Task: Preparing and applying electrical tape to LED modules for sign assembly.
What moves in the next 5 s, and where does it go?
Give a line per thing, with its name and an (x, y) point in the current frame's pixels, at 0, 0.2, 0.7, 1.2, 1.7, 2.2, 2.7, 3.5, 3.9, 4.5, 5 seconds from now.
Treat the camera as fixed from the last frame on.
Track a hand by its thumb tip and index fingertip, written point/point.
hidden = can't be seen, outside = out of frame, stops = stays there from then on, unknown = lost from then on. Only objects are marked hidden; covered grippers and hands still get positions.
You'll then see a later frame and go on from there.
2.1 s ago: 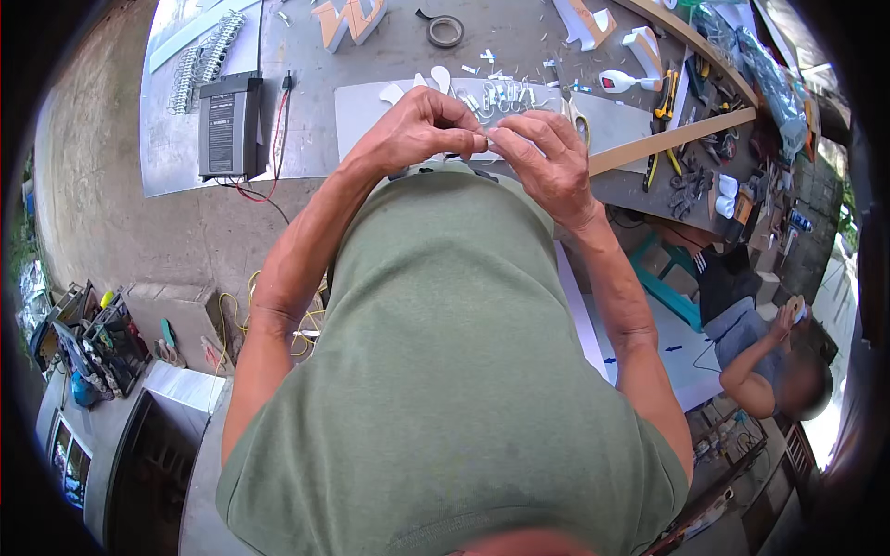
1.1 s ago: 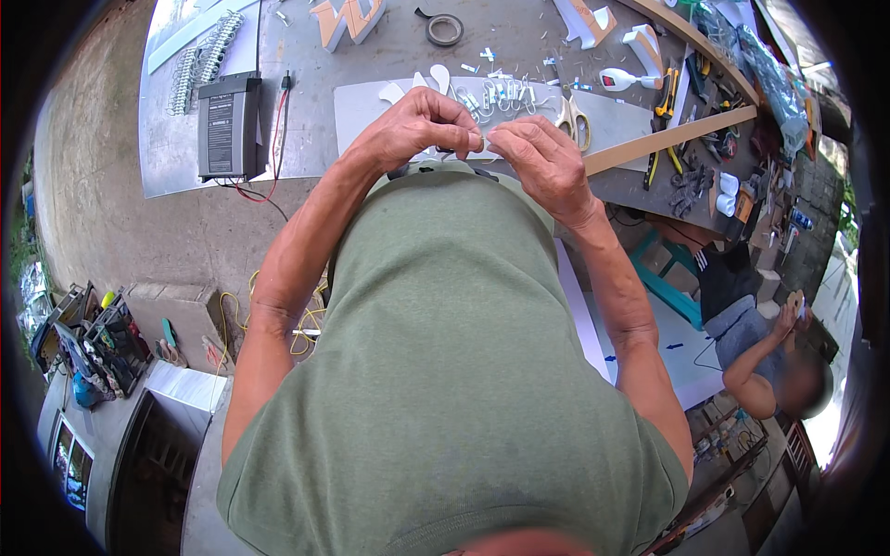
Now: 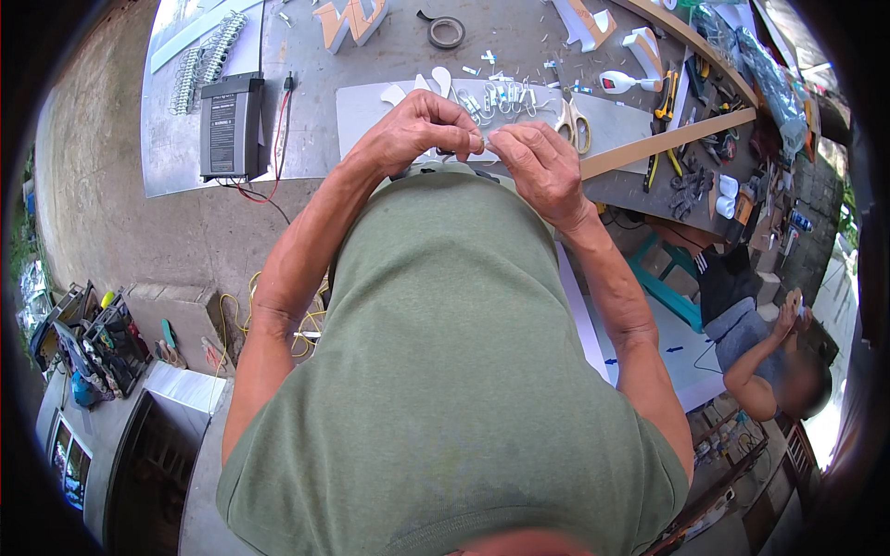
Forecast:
right hand: (500, 151)/(498, 136) (493, 154)/(497, 149) (500, 148)/(495, 131) (503, 147)/(494, 147) (496, 137)/(495, 124) (501, 140)/(500, 130) (497, 139)/(499, 131) (490, 142)/(480, 132) (487, 141)/(480, 130) (493, 130)/(491, 123) (487, 127)/(487, 118)

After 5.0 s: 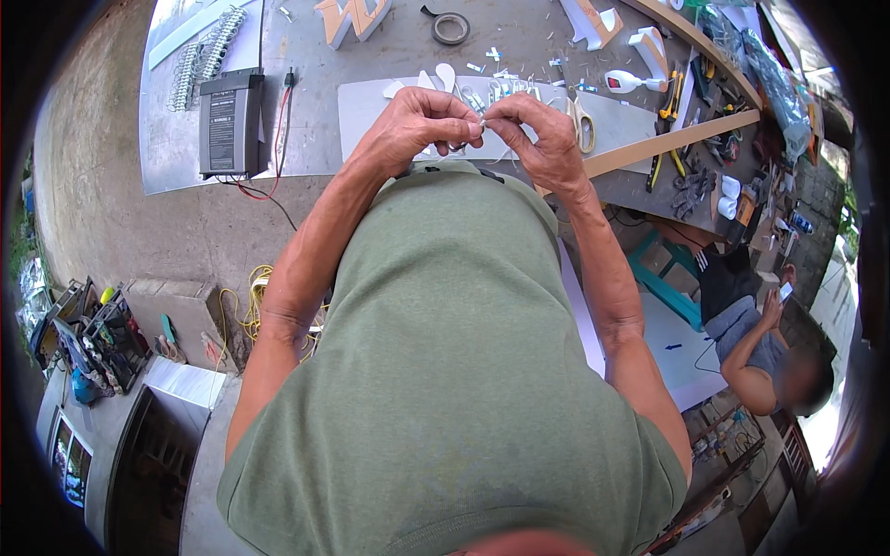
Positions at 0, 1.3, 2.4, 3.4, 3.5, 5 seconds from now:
roll of black electrical tape: (451, 28) (451, 28) (451, 28) (451, 28) (451, 28) (449, 87)
left hand: (476, 131)/(478, 130) (478, 107)/(481, 109) (472, 128)/(471, 113) (467, 130)/(465, 124) (466, 131)/(464, 126) (416, 71)/(443, 76)
right hand: (490, 126)/(491, 116) (492, 118)/(490, 103) (484, 126)/(482, 119) (483, 128)/(484, 121) (483, 129)/(484, 122) (476, 93)/(460, 91)

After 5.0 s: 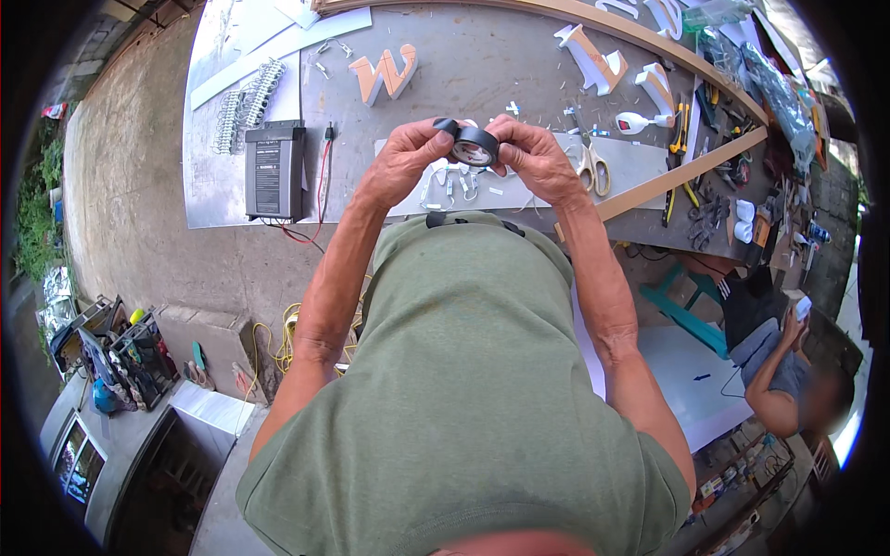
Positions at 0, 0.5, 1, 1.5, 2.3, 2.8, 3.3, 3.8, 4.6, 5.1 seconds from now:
roll of black electrical tape: (474, 147) (455, 172) (396, 258) (414, 245) (462, 229) (468, 204) (472, 202) (469, 205) (476, 195) (484, 193)
cream-handled scissors: (590, 160) (590, 160) (590, 160) (590, 160) (590, 160) (590, 160) (582, 155) (580, 158) (566, 232) (558, 223)
short strip of black tape: hidden hidden (437, 249) (443, 246) (517, 201) (523, 178) (525, 175) (517, 152) (535, 145) (543, 155)
left hand: (444, 133)/(469, 134) (461, 188)/(452, 165) (425, 272)/(426, 254) (430, 255)/(418, 254) (503, 252)/(491, 227) (513, 236)/(521, 178) (514, 226)/(522, 171) (506, 221)/(513, 132) (516, 227)/(528, 109) (522, 231)/(540, 119)
right hand: (498, 151)/(484, 148) (463, 196)/(473, 168) (455, 238)/(455, 230) (460, 250)/(467, 246) (529, 184)/(526, 190) (532, 136)/(532, 171) (573, 153)/(576, 159) (579, 178)/(592, 172) (577, 273)/(571, 241) (568, 263)/(564, 236)

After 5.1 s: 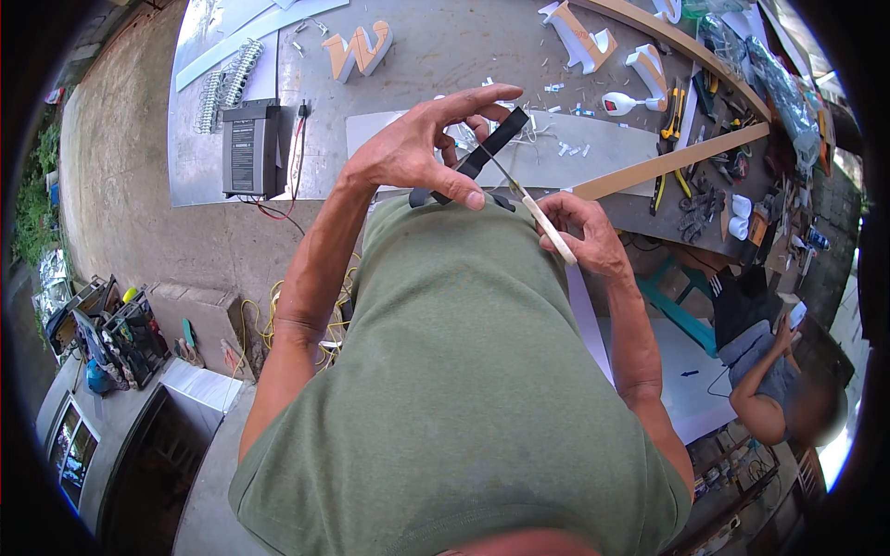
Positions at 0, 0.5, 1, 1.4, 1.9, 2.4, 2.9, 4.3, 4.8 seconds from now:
roll of black electrical tape: (445, 170) (445, 170) (433, 83) (436, 72) stops
cream-handled scissors: (530, 203) (528, 202) (571, 127) (568, 109) (573, 115) stops
string of white LED modules: (528, 132) (528, 132) (528, 132) (528, 132) (528, 132) (467, 142) (495, 131) stops
short strip of black tape: (506, 129) (507, 132) (434, 35) (431, 40) (466, 95) (478, 112) (476, 159) (457, 177) (469, 177)
left hand: (478, 208)/(507, 92) (478, 209)/(509, 97) (460, 103)/(438, 26) (465, 69)/(424, 26) (452, 92)/(452, 74) (448, 104)/(439, 91) (440, 141)/(438, 137) (455, 166)/(454, 165) (456, 170)/(453, 165)
right hand: (538, 246)/(537, 217) (536, 234)/(535, 216) (575, 157)/(584, 144) (569, 126)/(575, 120) (465, 105)/(472, 87) (490, 117)/(486, 110) (482, 161)/(477, 159) (466, 183)/(462, 177) (474, 182)/(473, 181)

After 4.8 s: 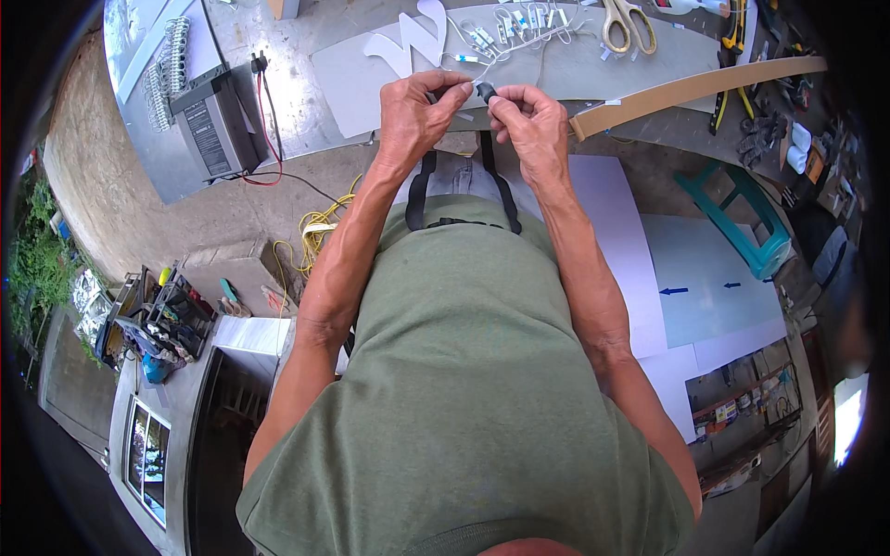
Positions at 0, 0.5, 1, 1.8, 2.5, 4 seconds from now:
left hand: (467, 87)/(463, 80) (469, 94)/(464, 86) (471, 97)/(465, 87) (473, 102)/(464, 87) (474, 108)/(462, 101) (473, 96)/(469, 74)
right hand: (493, 100)/(491, 97) (485, 101)/(483, 98) (485, 98)/(480, 95) (487, 102)/(481, 97) (485, 112)/(481, 107) (494, 78)/(491, 68)

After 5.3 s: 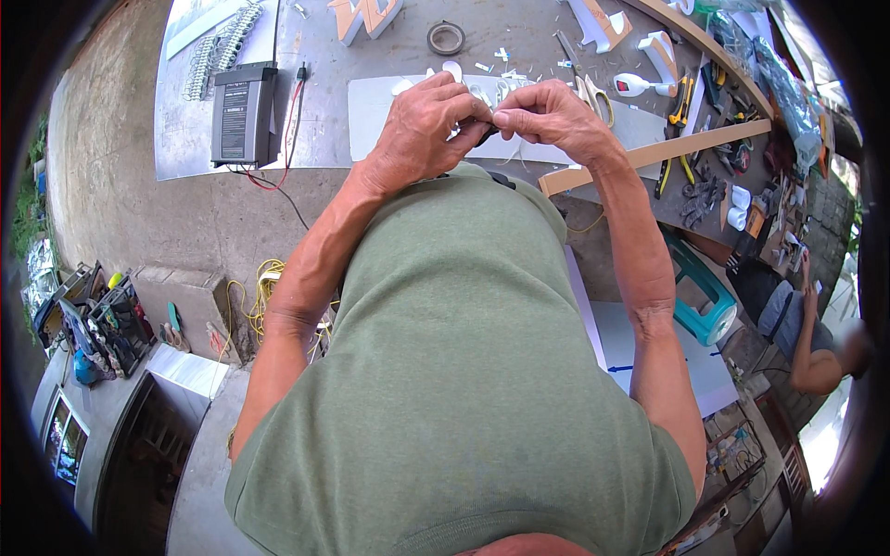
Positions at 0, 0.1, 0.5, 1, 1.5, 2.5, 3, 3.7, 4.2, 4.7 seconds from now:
string of white LED modules: (501, 89) (501, 89) (502, 90) (508, 97) (511, 95) stops
short strip of black tape: (485, 133) (485, 134) (479, 147) (493, 157) (492, 147) (507, 138) (508, 121) (497, 113) (497, 110) (498, 124)
left hand: (482, 126)/(484, 118) (483, 126)/(484, 118) (484, 133)/(484, 125) (495, 145)/(489, 137) (488, 133)/(482, 136) (492, 138)/(492, 131) (501, 144)/(496, 136) (488, 134)/(485, 135) (491, 132)/(485, 135) (496, 141)/(485, 133)
right hand: (495, 117)/(500, 130) (495, 120)/(497, 128) (491, 135)/(496, 135) (503, 145)/(508, 140) (513, 138)/(503, 124) (511, 142)/(512, 132) (508, 135)/(515, 130) (518, 141)/(525, 120) (506, 142)/(504, 125) (508, 137)/(506, 125)

